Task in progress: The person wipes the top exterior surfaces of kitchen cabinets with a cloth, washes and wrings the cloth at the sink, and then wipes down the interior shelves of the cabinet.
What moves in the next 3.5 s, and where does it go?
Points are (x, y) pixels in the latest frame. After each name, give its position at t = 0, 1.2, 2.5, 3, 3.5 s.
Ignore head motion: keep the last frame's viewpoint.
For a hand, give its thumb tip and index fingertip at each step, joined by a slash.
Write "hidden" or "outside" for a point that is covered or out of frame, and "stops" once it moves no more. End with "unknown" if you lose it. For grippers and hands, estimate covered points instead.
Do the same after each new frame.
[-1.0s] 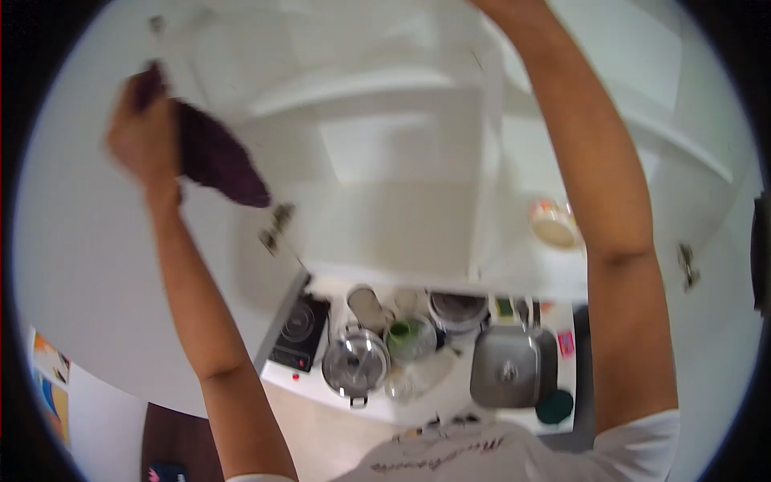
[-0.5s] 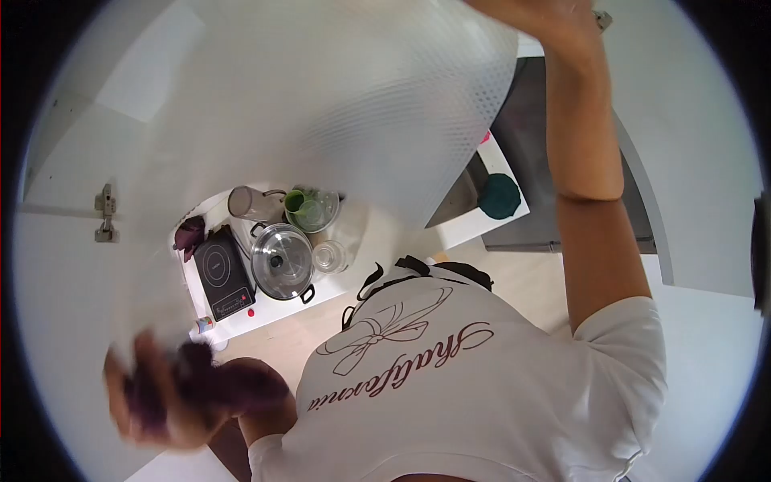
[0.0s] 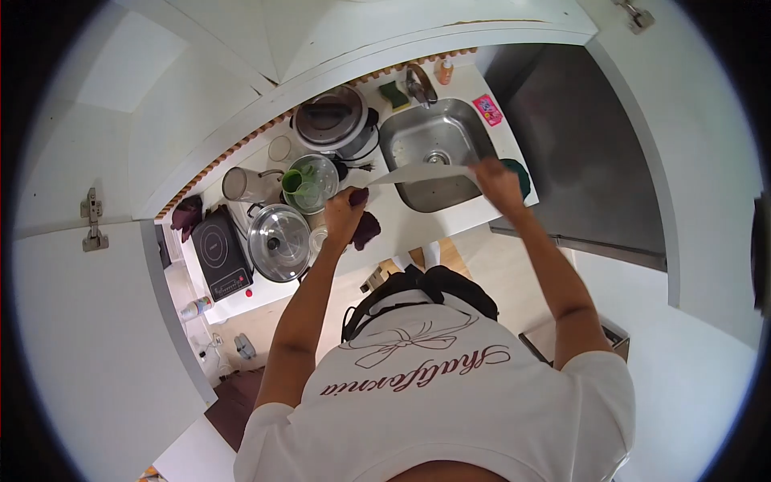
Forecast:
dark purple cloth: (364, 222) (296, 201) hidden hidden hidden
left hand: (365, 196)/(361, 187) (259, 164)/(264, 160) unknown
right hand: (477, 172)/(473, 165) (398, 206)/(391, 193) unknown

